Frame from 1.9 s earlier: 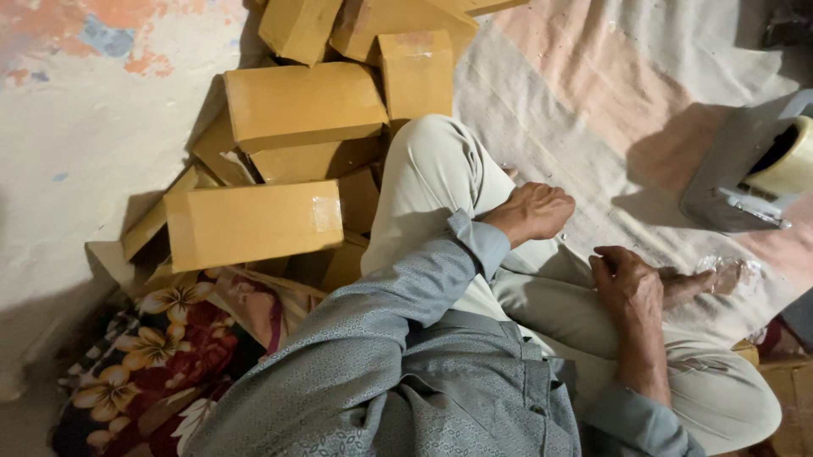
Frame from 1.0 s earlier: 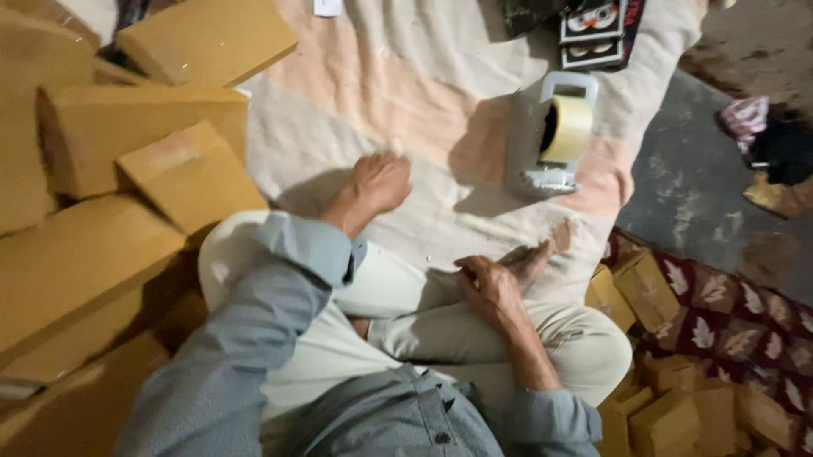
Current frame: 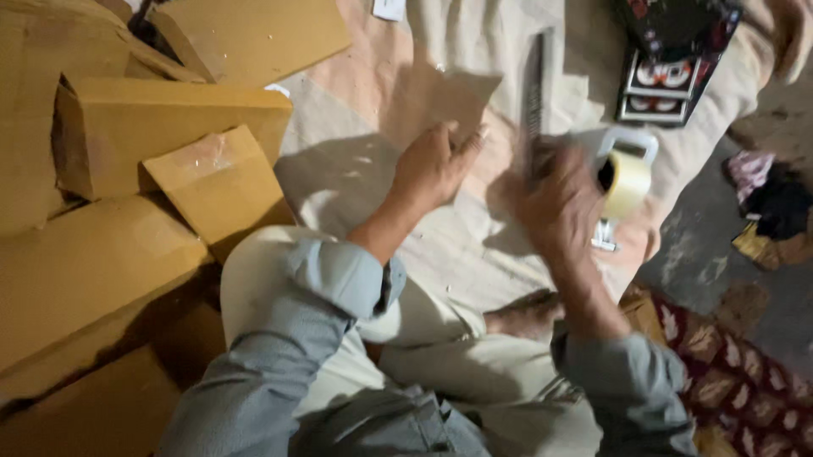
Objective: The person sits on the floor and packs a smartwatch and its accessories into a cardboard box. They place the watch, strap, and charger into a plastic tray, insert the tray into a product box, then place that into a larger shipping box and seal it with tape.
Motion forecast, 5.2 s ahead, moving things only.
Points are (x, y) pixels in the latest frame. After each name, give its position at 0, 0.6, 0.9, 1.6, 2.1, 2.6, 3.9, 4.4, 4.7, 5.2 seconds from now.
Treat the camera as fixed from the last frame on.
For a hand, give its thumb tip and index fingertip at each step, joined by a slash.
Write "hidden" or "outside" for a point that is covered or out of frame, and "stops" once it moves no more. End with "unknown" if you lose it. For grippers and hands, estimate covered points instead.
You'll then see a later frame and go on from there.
black ULTRA watch box lid: (536, 108) (431, 204) (472, 193) (469, 207) (397, 94) (374, 138) stops
white watch box tray: hidden (461, 209) (492, 197) (483, 214) (517, 194) (477, 212) (460, 154) (471, 177) (470, 170) (468, 168)
smartwatch body: hidden hidden hidden (469, 258) (496, 242) hidden (519, 215) (521, 223) (534, 221) (503, 224)
white charging cable: hidden hidden hidden (482, 208) (521, 199) hidden (486, 241) stops
white QR code leaflet: hidden hidden hidden hidden (528, 191) hidden (537, 214) stops
left hand: (484, 143)/(454, 137) (447, 200)/(425, 182) (483, 202)/(457, 192) (479, 206)/(457, 188) (405, 123)/(389, 81) (471, 177)/(459, 102) (457, 139)/(455, 134) (470, 156)/(458, 160) (467, 154)/(456, 154) (465, 152)/(456, 151)
right hand: (520, 178)/(556, 152) (470, 244)/(486, 227) (476, 238)/(497, 214) (504, 236)/(500, 212) (526, 225)/(529, 213) (502, 235)/(507, 224) (522, 223)/(524, 204) (538, 217)/(511, 205) (580, 218)/(522, 201) (514, 218)/(504, 216)

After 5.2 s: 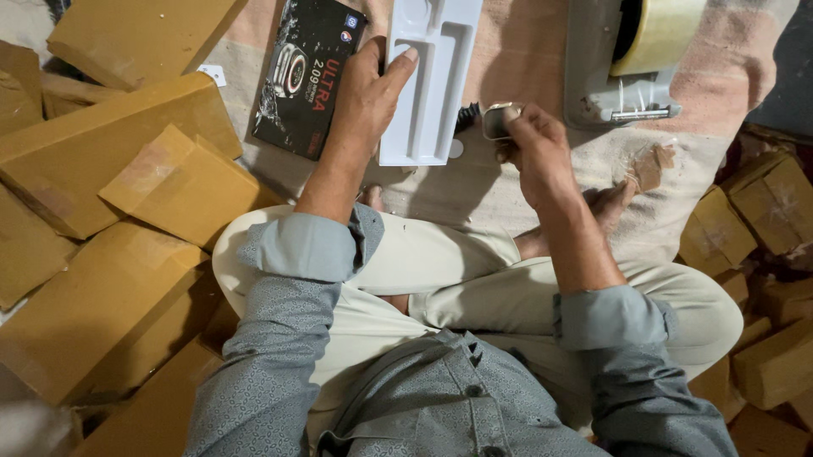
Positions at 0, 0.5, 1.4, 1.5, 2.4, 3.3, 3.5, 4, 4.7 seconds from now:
white watch box tray: (428, 70) (427, 70) (431, 74) (431, 75) (433, 75) (491, 152) (489, 154) (408, 66) (381, 62)
smartwatch body: (500, 122) (494, 117) (509, 117) (517, 113) (510, 119) (499, 97) (497, 100) hidden hidden
white charging cable: (453, 150) (453, 150) (453, 150) (453, 150) (453, 150) (453, 150) (453, 150) (453, 150) (422, 163)
left hand: (412, 52)/(412, 54) (410, 51)/(412, 53) (417, 53)/(418, 60) (417, 53)/(419, 59) (417, 58)/(417, 65) (471, 151)/(478, 127) (470, 152)/(478, 130) (392, 52)/(386, 21) (340, 33)/(340, 18)
right hand: (511, 110)/(502, 112) (503, 119)/(507, 107) (528, 107)/(499, 102) (534, 101)/(508, 102) (536, 99)/(501, 101) (512, 109)/(524, 107) (497, 116)/(511, 108) (546, 91)/(542, 83) (449, 167)/(438, 148)

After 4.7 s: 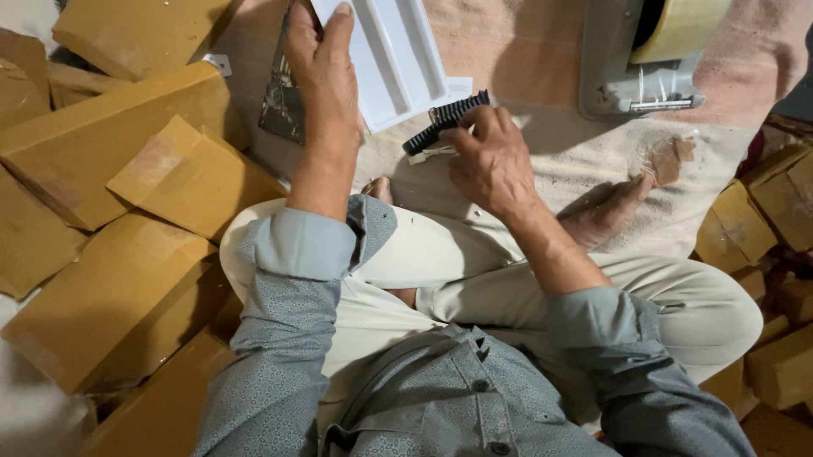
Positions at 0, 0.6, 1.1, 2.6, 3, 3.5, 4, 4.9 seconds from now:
white watch box tray: (387, 44) (395, 41) (406, 39) (497, 78) (503, 90) (358, 33) (389, 44) (395, 45)
smartwatch body: hidden hidden hidden (480, 13) (487, 30) hidden hidden hidden
white charging cable: (432, 154) (497, 124) (500, 89) (479, 103) (474, 109) (336, 36) (362, 50) (362, 52)
long black watch strap: (431, 133) (431, 133) (431, 133) hidden hidden (432, 132) (449, 140) (518, 71)
left hand: (344, 14)/outside (359, 7)/outside (366, 13)/(376, 4) (468, 75)/(475, 65) (480, 90)/(474, 80) (306, 3)/outside (352, 12)/outside (371, 24)/(361, 8)
right hand: (459, 156)/(448, 136) (527, 110)/(530, 108) (518, 112)/(521, 108) (501, 112)/(509, 98) (484, 119)/(491, 114) (489, 119)/(477, 95) (492, 123)/(481, 109) (523, 96)/(523, 90)

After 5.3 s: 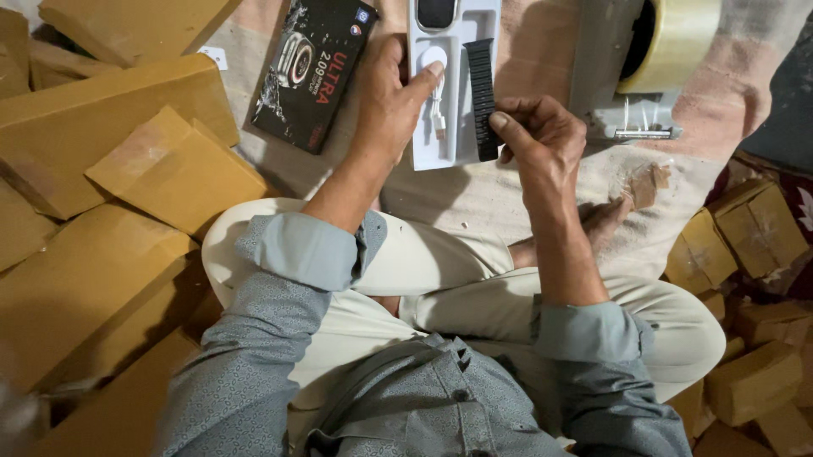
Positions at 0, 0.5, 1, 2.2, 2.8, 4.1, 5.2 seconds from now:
white watch box tray: (453, 76) (460, 83) (383, 52) (400, 71) (451, 83) (426, 50) (430, 56)
smartwatch body: (436, 11) (446, 20) hidden hidden (435, 23) hidden outside
white charging cable: (436, 89) (444, 103) (370, 55) (388, 74) (434, 106) (413, 65) (418, 81)
long black watch strap: (483, 99) (483, 101) (409, 51) (422, 70) (462, 140) (452, 73) (451, 106)
short black buckle strap: (469, 111) (469, 111) (469, 111) (467, 108) (441, 106) (385, 35) (405, 81)
white QR code leaflet: (430, 101) (430, 101) (430, 101) (430, 101) hidden (506, 63) (515, 86)
left hand: (438, 67)/(430, 55) (448, 79)/(439, 68) (358, 25)/(344, 9) (374, 36)/(367, 27) (436, 78)/(426, 73) (401, 23)/(387, 7) (413, 42)/(408, 30)
right hand: (500, 114)/(503, 106) (497, 115)/(500, 115) (535, 109)/(535, 113) (500, 125)/(508, 113) (484, 111)/(493, 111) (529, 93)/(538, 98) (536, 99)/(537, 96)

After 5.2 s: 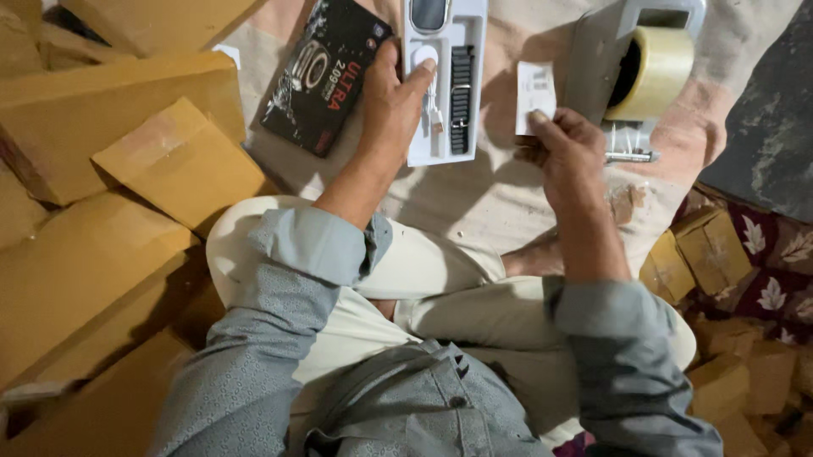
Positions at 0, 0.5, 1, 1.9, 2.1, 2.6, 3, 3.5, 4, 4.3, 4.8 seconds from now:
black ULTRA watch box lid: (323, 76) (323, 76) (323, 76) (323, 76) (323, 76) (323, 76) (325, 65) (438, 81) (509, 97) (513, 99) (497, 123)
white watch box tray: (443, 74) (462, 83) (472, 88) (485, 104) (485, 102) (484, 102) (499, 92) (491, 95) (542, 61) hidden hidden
smartwatch body: (428, 13) (448, 25) (462, 27) (481, 42) (484, 40) (481, 40) (505, 29) (497, 28) hidden hidden hidden
white charging cable: (431, 95) (443, 107) (450, 123) hidden hidden hidden (480, 82) hidden hidden hidden hidden
long black watch strap: (460, 121) (468, 132) (473, 148) (484, 178) (479, 179) (480, 172) (488, 165) (479, 167) hidden hidden hidden
short black buckle strap: (462, 76) (470, 88) (485, 95) (513, 108) (511, 107) (497, 134) (512, 127) (502, 126) hidden hidden hidden
white QR code leaflet: (535, 98) (493, 108) (478, 103) (485, 122) (480, 123) (477, 120) (492, 109) (482, 110) hidden hidden hidden
left hand: (430, 60)/(424, 49) (448, 74)/(443, 64) (462, 81)/(454, 71) (472, 101)/(469, 80) (472, 100)/(469, 79) (473, 88)/(468, 80) (384, 75)/(341, 0) (453, 78)/(415, 14) (524, 125)/(476, 30) (518, 139)/(494, 32) (498, 117)/(464, 50)
right hand: (533, 120)/(534, 118) (491, 155)/(489, 150) (480, 145)/(475, 162) (497, 125)/(494, 128) (492, 129)/(490, 128) (512, 117)/(490, 116) (530, 109)/(504, 101) (520, 107)/(495, 108) (513, 115)/(483, 118) (537, 117)/(496, 118) (531, 108)/(511, 100)

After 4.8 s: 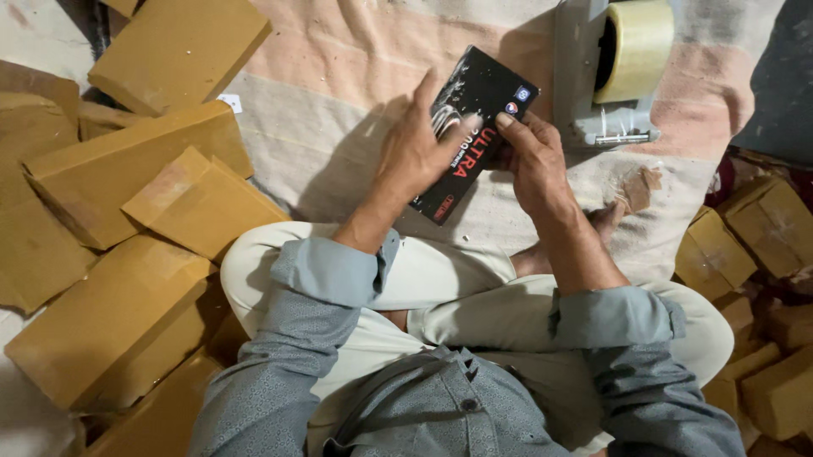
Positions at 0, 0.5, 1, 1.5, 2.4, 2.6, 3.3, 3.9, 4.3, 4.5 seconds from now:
black ULTRA watch box lid: (467, 135) (471, 115) (479, 121) (481, 119) (511, 85) stops
brown cardboard shipping box: (180, 53) (180, 53) (180, 53) (210, 16) (425, 134) (459, 241) (464, 190) (451, 190) (451, 188) (443, 180)
left hand: (478, 127)/(438, 70) (449, 105)/(421, 75) (292, 46)/outside (246, 39)/outside (385, 147)/(418, 111) (464, 212)/(477, 160) (476, 160)/(465, 126) (449, 123)/(448, 129) (436, 113)/(441, 113) (416, 102)/(430, 104)
right hand: (506, 114)/(488, 110) (482, 137)/(490, 126) (476, 150)/(482, 138) (464, 149)/(463, 139) (537, 143)/(541, 103) (512, 162)/(504, 122) (530, 114)/(513, 129) (512, 118)/(496, 124) (516, 137)/(509, 106) (524, 122)/(515, 102)

